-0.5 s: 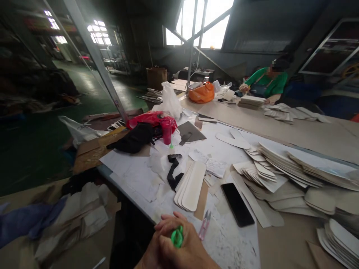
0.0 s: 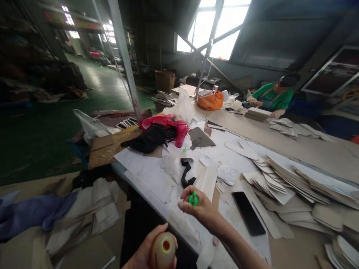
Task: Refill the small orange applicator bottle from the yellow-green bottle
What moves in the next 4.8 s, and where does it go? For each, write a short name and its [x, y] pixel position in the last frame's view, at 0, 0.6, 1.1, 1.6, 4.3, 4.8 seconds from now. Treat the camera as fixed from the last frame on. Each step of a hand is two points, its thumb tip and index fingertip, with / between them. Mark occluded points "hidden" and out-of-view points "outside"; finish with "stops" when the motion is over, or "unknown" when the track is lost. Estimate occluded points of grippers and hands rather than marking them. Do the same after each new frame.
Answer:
small orange applicator bottle: [164, 251] [164, 196] [167, 187] [169, 183] hidden hidden
green nozzle cap: [194, 199] [200, 163] [195, 162] stops
left hand: [168, 224]/[177, 249] [160, 190]/[169, 192] [163, 182]/[167, 183] [163, 179]/[169, 180] unknown
right hand: [179, 205]/[183, 200] [195, 163]/[200, 168] [195, 161]/[198, 162] [174, 195]/[172, 176] unknown

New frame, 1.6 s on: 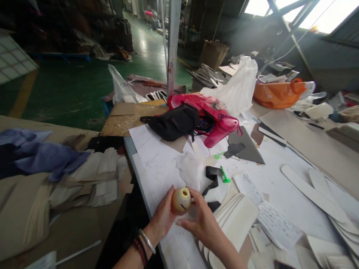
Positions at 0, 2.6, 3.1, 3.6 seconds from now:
small orange applicator bottle: [181, 201] hidden hidden [150, 185]

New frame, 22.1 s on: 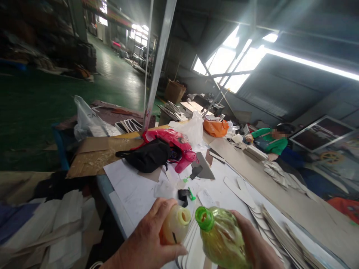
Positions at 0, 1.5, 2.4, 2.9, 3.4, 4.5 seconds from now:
small orange applicator bottle: [175, 226] [176, 210] [173, 207] [173, 208] [172, 206] [170, 206]
yellow-green plastic bottle: hidden [231, 210] [230, 205] [231, 204] [231, 203] [232, 200]
left hand: [177, 249]/[179, 206] [178, 234]/[177, 187] [176, 230]/[175, 186] [174, 230]/[173, 188] stops

